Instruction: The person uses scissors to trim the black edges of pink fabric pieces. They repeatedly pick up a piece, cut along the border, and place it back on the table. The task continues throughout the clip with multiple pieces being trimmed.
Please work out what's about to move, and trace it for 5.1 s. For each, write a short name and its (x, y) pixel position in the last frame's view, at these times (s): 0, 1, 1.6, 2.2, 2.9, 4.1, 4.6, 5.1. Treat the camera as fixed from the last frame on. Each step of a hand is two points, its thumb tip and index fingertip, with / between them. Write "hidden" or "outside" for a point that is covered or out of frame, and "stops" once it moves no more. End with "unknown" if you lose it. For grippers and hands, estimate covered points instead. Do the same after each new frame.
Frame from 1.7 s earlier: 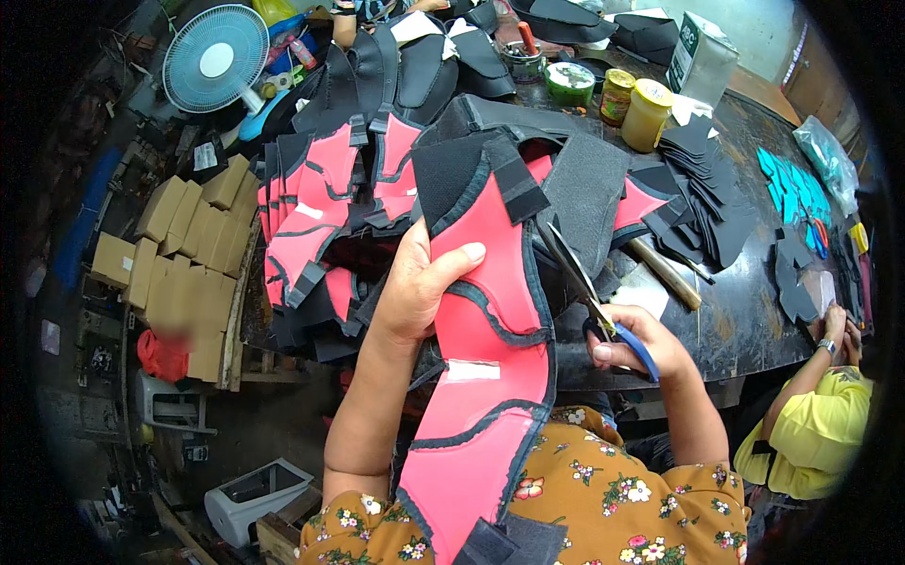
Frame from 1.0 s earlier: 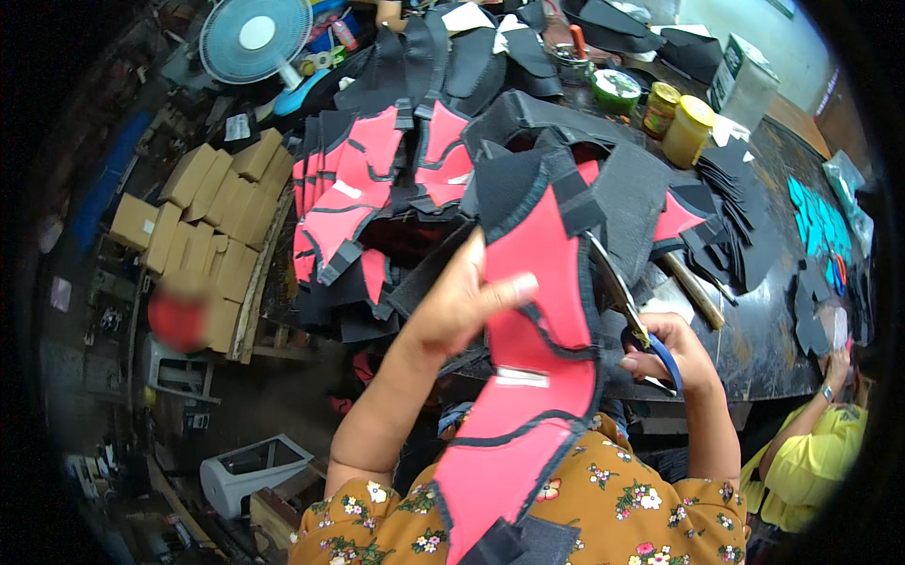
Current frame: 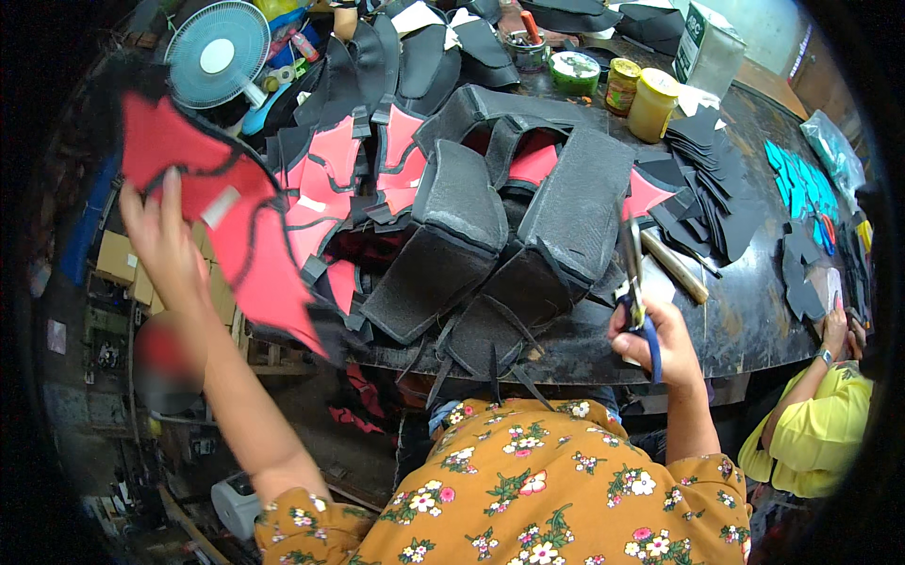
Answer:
blue-handled scissors: (635, 299) (645, 236) (599, 272) (609, 228) (593, 314) (576, 303) (570, 290) (613, 317)
pink fabric piece with black edges: (226, 212) (269, 198) stops
pink fabric piece with black edges: (554, 247) (542, 243) (325, 66) (509, 227) (479, 171) (460, 146) (447, 164) (483, 173)
left hand: (173, 184)/(150, 166) (558, 171)/(541, 136) (320, 99)/(304, 80) (496, 304)/(515, 273) (459, 263)/(464, 191) (488, 262)/(480, 223) (518, 280)/(510, 249) (529, 260)/(517, 215)
right hand: (612, 345)/(622, 331) (590, 262)/(611, 246) (627, 316)/(560, 319) (553, 273)/(572, 252) (609, 361)/(623, 342) (568, 350)/(569, 339) (546, 353)/(544, 341) (593, 374)/(572, 336)

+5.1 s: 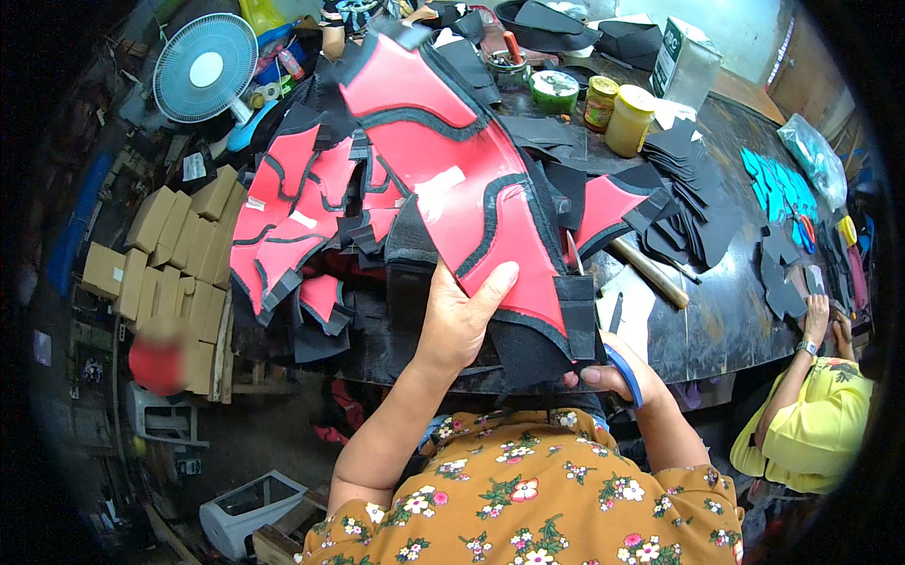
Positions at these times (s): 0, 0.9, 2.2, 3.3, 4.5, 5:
blue-handled scissors: (595, 325) (584, 283) (587, 313) (576, 316) (538, 252) (542, 250)
pink fabric piece with black edges: (467, 191) (485, 218) (520, 313) (526, 354) (543, 360) (563, 369)
left hand: (513, 273)/(500, 230) (547, 329)/(507, 264) (499, 280)/(501, 258) (472, 283)/(466, 249) (468, 280)/(474, 245) (490, 286)/(497, 249)
right hand: (579, 380)/(556, 345) (579, 356)/(559, 324) (571, 356)/(570, 341) (573, 378)/(553, 345) (559, 364)/(543, 336) (550, 351)/(536, 329)

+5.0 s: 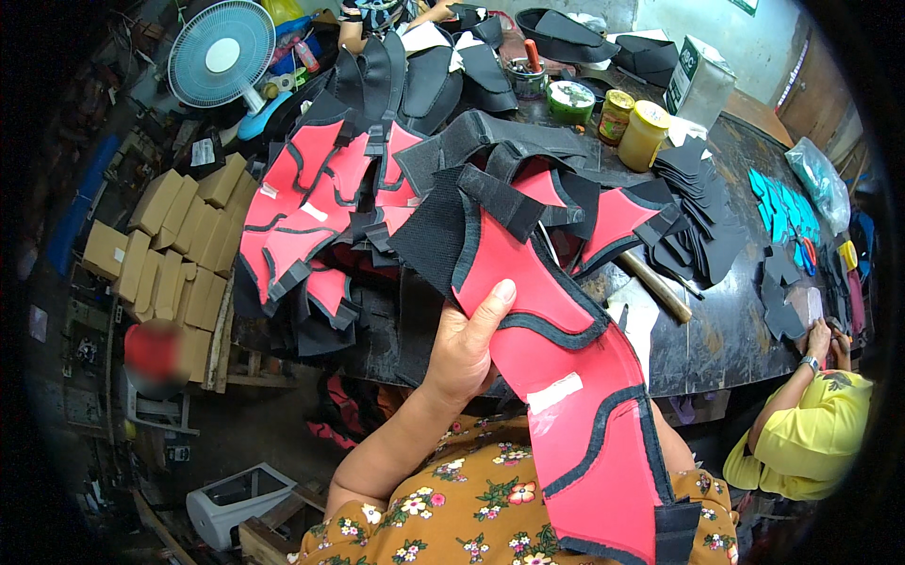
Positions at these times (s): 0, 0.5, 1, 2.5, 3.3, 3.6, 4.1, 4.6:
blue-handled scissors: (554, 257) (578, 292) (551, 299) (639, 310) (578, 299) (567, 302) (524, 257) (584, 217)
pink fabric piece with black edges: (573, 374) (430, 325) (394, 352) (285, 219) (303, 204) stops
pink fabric piece with black edges: (435, 273) (435, 273) (435, 273) (435, 273) (435, 273) (449, 273) (438, 252) (222, 73)
left hand: (506, 289)/(513, 253) (382, 223)/(399, 177) (386, 246)/(399, 197) (272, 184)/(278, 147) (446, 212)/(405, 187) (453, 220)/(423, 175) (409, 182)/(411, 152) (256, 85)/(247, 77)
right hand: (557, 357)/(544, 335) (575, 340)/(582, 337) (549, 341)/(566, 335) (608, 371)/(623, 344) (566, 337)/(571, 330) (569, 324)/(558, 341) (557, 253)/(511, 312) (624, 236)/(550, 269)

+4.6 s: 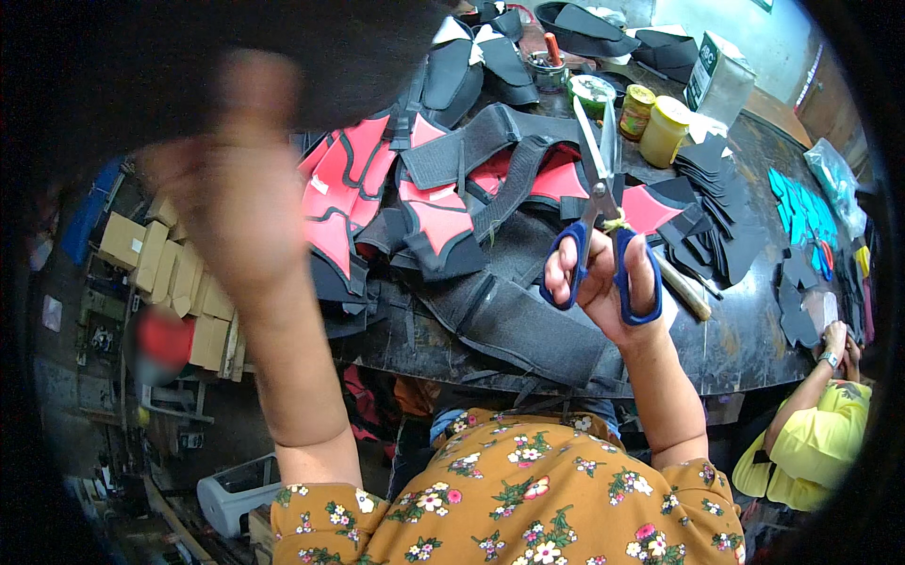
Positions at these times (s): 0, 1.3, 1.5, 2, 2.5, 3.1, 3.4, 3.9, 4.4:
blue-handled scissors: (605, 212) (591, 327) (591, 322) (592, 315) (555, 297) (559, 301) (577, 306) (575, 292) (584, 294)
pink fabric piece with black edges: (240, 64) (480, 175) (481, 174) (478, 166) (442, 152) (433, 162) (443, 172) (442, 193) (445, 196)
left hand: (276, 77)/(266, 69) (473, 260)/(474, 232) (473, 265)/(476, 236) (470, 255)/(473, 226) (493, 250)/(489, 228) (506, 263)/(500, 241) (487, 249)/(472, 207) (489, 258)/(466, 219) (495, 263)/(468, 221)
right hand: (646, 233)/(570, 264) (596, 363)/(608, 352) (599, 360)/(615, 343) (596, 354)/(616, 336) (549, 335)/(550, 331) (541, 342)/(551, 338) (561, 348)/(552, 329) (571, 344)/(563, 331) (569, 344)/(555, 307)

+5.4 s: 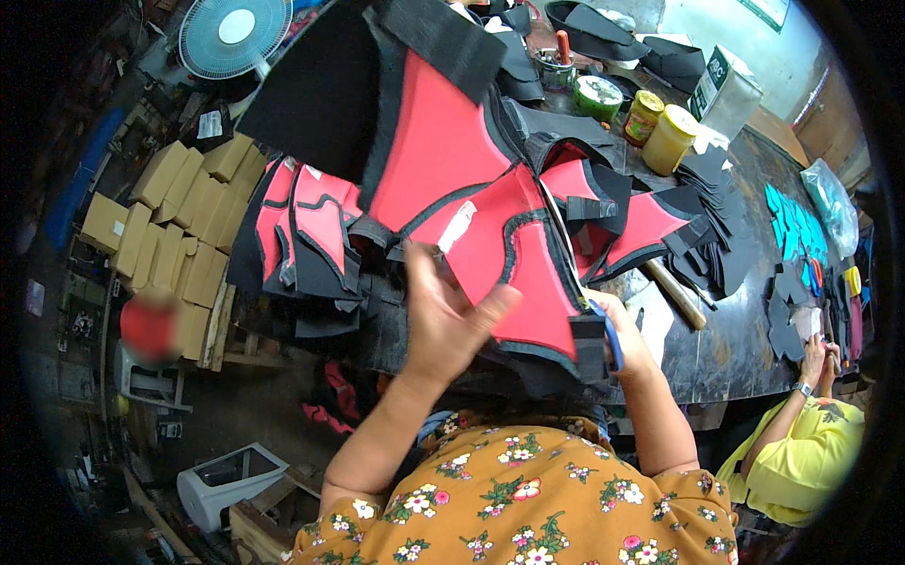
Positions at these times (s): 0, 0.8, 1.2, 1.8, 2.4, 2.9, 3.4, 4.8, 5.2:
blue-handled scissors: (583, 290) (554, 263) (567, 304) (563, 300) (567, 301) (567, 323) (570, 323) (590, 356) (554, 284)
pink fabric piece with black edges: (481, 215) (487, 257) (485, 271) (499, 301) (514, 333) (500, 326) (509, 329) (548, 380) (550, 389)
left hand: (513, 288)/(465, 221) (462, 212)/(461, 218) (457, 225)/(455, 214) (475, 256)/(475, 238) (502, 293)/(500, 270) (487, 277)/(479, 249) (496, 283)/(487, 256) (524, 345)/(518, 308) (493, 305)/(495, 270)
right hand: (566, 325)/(548, 299) (561, 344)/(551, 318) (558, 343)/(571, 345) (548, 350)/(557, 337) (557, 353)/(544, 312) (564, 367)/(563, 350) (556, 357)/(568, 345) (563, 381)/(542, 357) (552, 389)/(536, 358)

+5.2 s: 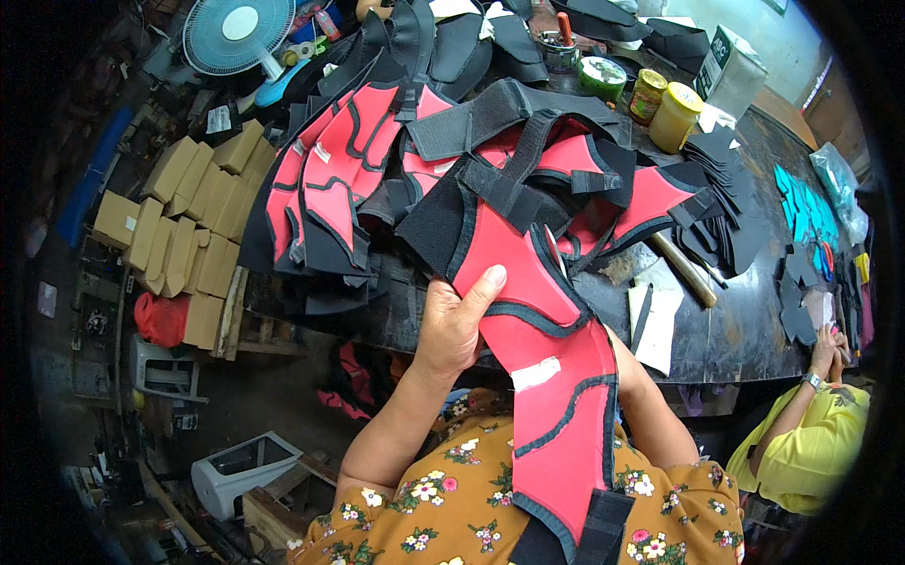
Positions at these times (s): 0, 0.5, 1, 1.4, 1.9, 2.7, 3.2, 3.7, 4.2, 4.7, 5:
blue-handled scissors: (560, 257) (581, 294) (598, 304) (582, 307) (594, 307) (597, 157) (646, 137) (671, 181) (506, 252) (807, 168) (826, 215)
pink fabric piece with black edges: (557, 360) (551, 368) (432, 331) (430, 355) (445, 354) (479, 307) (348, 184) (333, 159) (324, 164) (353, 150) (372, 161)
pink fabric piece with black edges: hidden hidden (538, 312) (538, 312) (538, 312) (538, 312) (538, 312) (538, 312) (502, 315) (724, 168) (734, 162)
left hand: (498, 275)/(500, 241) (492, 273)/(501, 239) (428, 214)/(439, 165) (437, 241)/(454, 199) (448, 241)/(473, 193) (516, 222)/(506, 169) (335, 153)/(338, 125) (321, 147)/(316, 115) (310, 163)/(289, 137) (330, 123)/(321, 120) (353, 150)/(344, 142)
right hand: (560, 363)/(544, 332) (567, 359)/(558, 339) (592, 351)/(601, 347) (581, 353)/(592, 341) (594, 358)/(608, 343) (552, 206)/(561, 186) (607, 175)/(609, 160) (628, 222)/(640, 199) (494, 288)/(516, 257) (767, 163)/(774, 151) (798, 184)/(804, 180)

